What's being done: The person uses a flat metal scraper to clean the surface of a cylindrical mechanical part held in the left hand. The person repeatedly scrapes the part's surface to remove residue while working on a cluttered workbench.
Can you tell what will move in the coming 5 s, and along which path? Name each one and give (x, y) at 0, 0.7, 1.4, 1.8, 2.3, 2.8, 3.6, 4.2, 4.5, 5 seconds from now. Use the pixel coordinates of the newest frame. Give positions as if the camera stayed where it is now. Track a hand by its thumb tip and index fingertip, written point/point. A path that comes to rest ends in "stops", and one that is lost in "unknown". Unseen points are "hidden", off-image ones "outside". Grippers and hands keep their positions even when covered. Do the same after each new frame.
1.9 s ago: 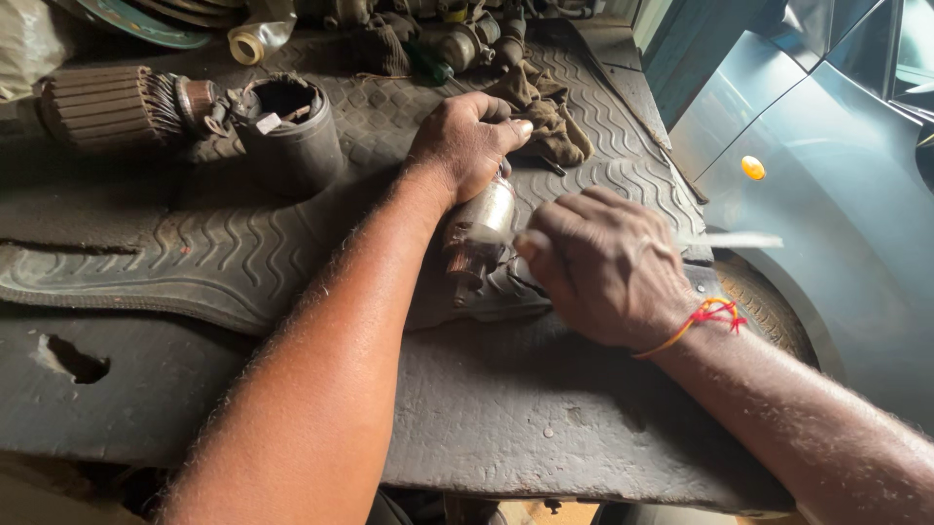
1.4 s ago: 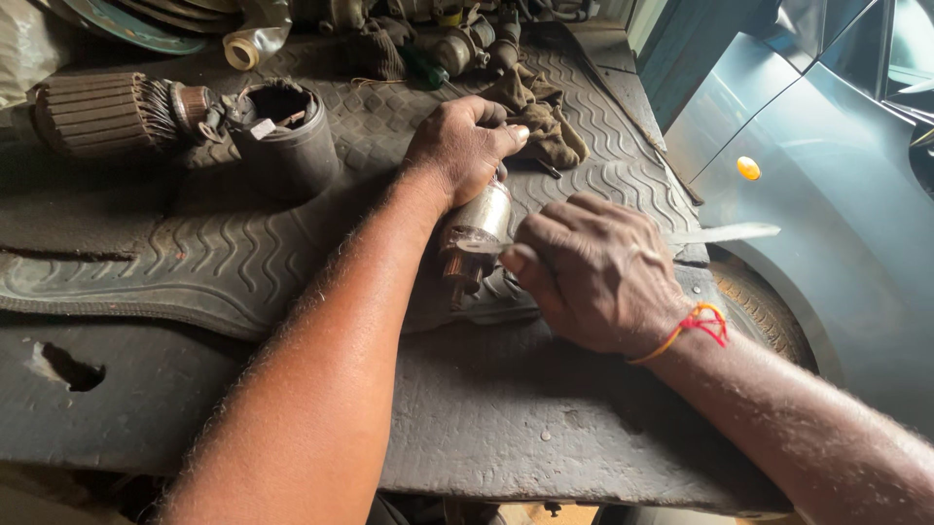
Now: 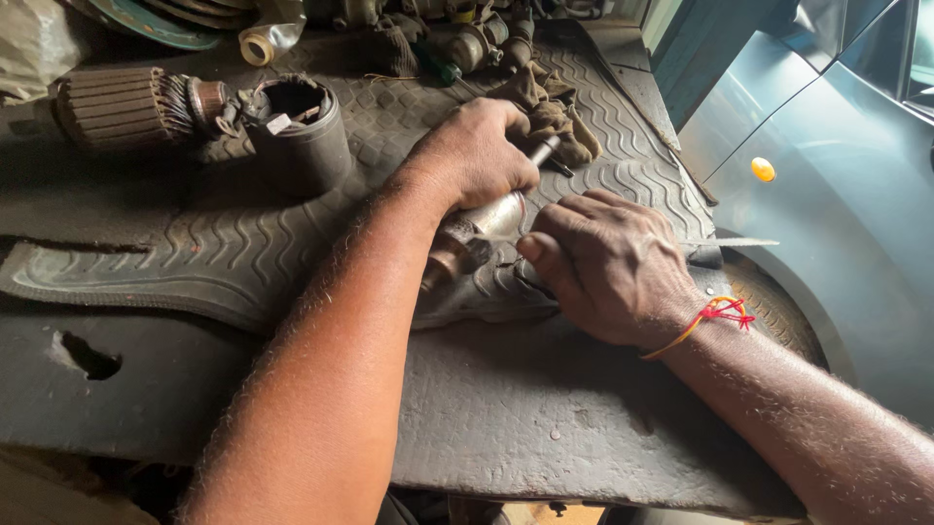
small silver motor armature: (485, 222) (478, 219) (482, 220) (481, 220) (452, 172) (429, 168) (432, 192) (443, 190) stops
flat metal scraper blade: (692, 242) (697, 239) (691, 249) (685, 243) (665, 222) (682, 226) (683, 229) (684, 219) stops
left hand: (524, 190)/(518, 132) (508, 144)/(497, 141) (489, 141)/(489, 143) (490, 156)/(486, 147) (468, 106)/(466, 82) (436, 112)/(415, 52) (440, 124)/(427, 80) (452, 124)/(447, 84) (453, 122)/(454, 93) (453, 129)/(459, 124)
right hand: (527, 245)/(554, 249) (533, 245)/(552, 252) (535, 241)/(551, 246) (527, 261)/(546, 259) (502, 222)/(515, 215) (504, 245)/(521, 210) (503, 251)/(530, 241) (503, 243)/(534, 237) stops

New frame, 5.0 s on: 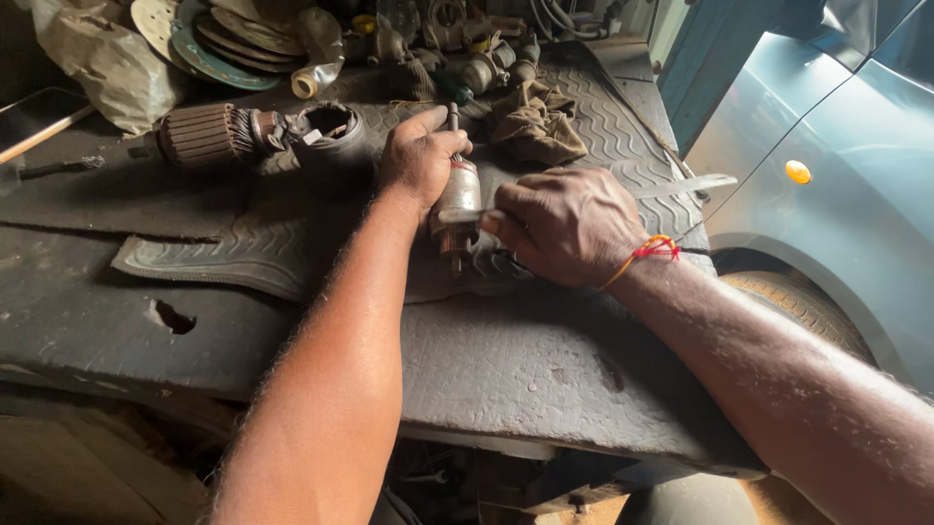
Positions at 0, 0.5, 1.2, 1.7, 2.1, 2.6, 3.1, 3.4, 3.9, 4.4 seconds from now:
left hand: (460, 138)/(466, 134) (461, 138)/(467, 140) (470, 130)/(470, 136) (475, 133)/(470, 143) (478, 137)/(469, 119) (480, 136)/(479, 133) (477, 133)/(475, 135) (463, 126)/(466, 127) (491, 139)/(485, 144) (489, 138)/(483, 150)
right hand: (483, 220)/(517, 217) (479, 226)/(511, 223) (481, 223)/(515, 219) (488, 219)/(519, 213) (485, 229)/(517, 221) (487, 226)/(513, 218) (496, 211)/(527, 215) (490, 226)/(519, 223) (500, 210)/(520, 211) (491, 222)/(521, 218)

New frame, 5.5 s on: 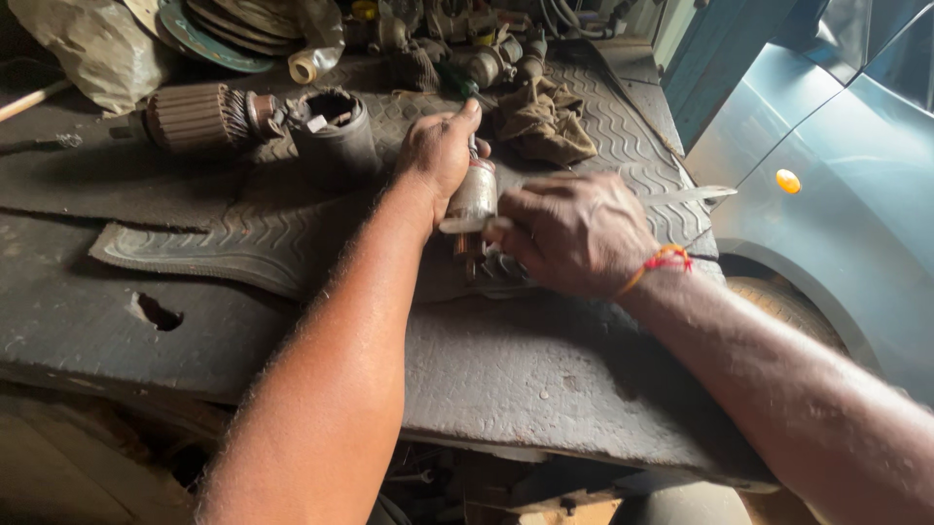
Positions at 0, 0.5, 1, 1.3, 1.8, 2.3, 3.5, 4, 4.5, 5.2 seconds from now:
flat metal scraper blade: (654, 200) (658, 200) (657, 209) (655, 210) (642, 206) (642, 216) (655, 215) stops
left hand: (473, 102)/(480, 133) (473, 105)/(483, 136) (491, 117)/(483, 145) (492, 121)/(485, 145) (494, 125)/(485, 148) (493, 123)/(485, 144) (492, 124)/(484, 145) (493, 124)/(484, 146) (489, 120)/(486, 140) (485, 122)/(480, 131)
right hand: (493, 228)/(522, 226) (498, 223)/(527, 220) (504, 199)/(538, 208) (501, 201)/(535, 210) (486, 234)/(528, 233) (481, 234)/(517, 235) (494, 201)/(534, 216) (497, 196)/(536, 211) (511, 205)/(548, 220) (503, 216)/(542, 221)

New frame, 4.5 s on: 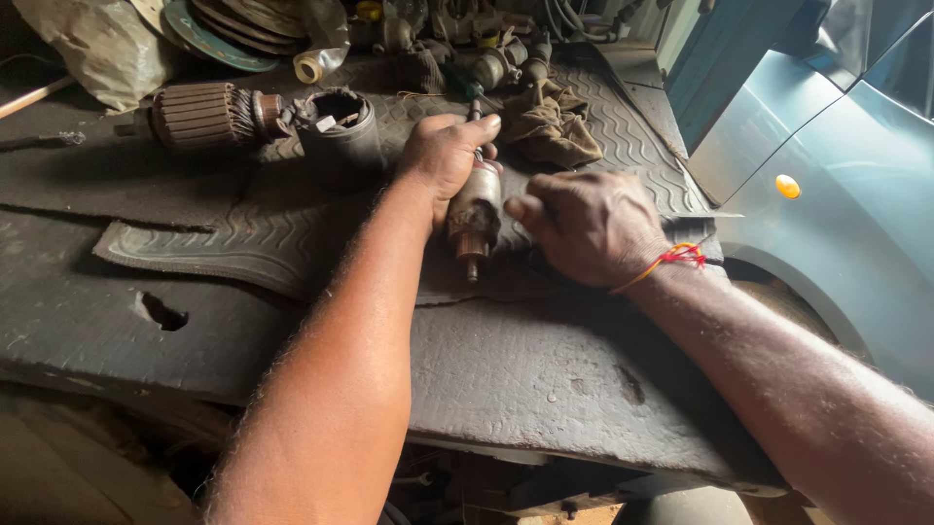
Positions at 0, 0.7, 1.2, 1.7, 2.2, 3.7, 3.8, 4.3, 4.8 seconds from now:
flat metal scraper blade: (671, 214) (670, 214) (675, 213) (661, 217) (656, 208) (665, 215) (672, 218) (682, 232) (664, 220)
left hand: (495, 120)/(491, 140) (491, 122)/(486, 131) (494, 122)/(488, 134) (495, 122)/(489, 134) (496, 122)/(488, 137) (470, 131)/(487, 120) (474, 136)/(488, 117) (486, 134)/(498, 125) (482, 134)/(493, 127)
right hand: (517, 206)/(553, 221) (510, 216)/(548, 222) (516, 197)/(551, 210) (503, 217)/(539, 223) (495, 249)/(522, 236) (488, 244)/(520, 239) (498, 227)/(536, 223) (521, 198)/(556, 218) (491, 232)/(527, 229)

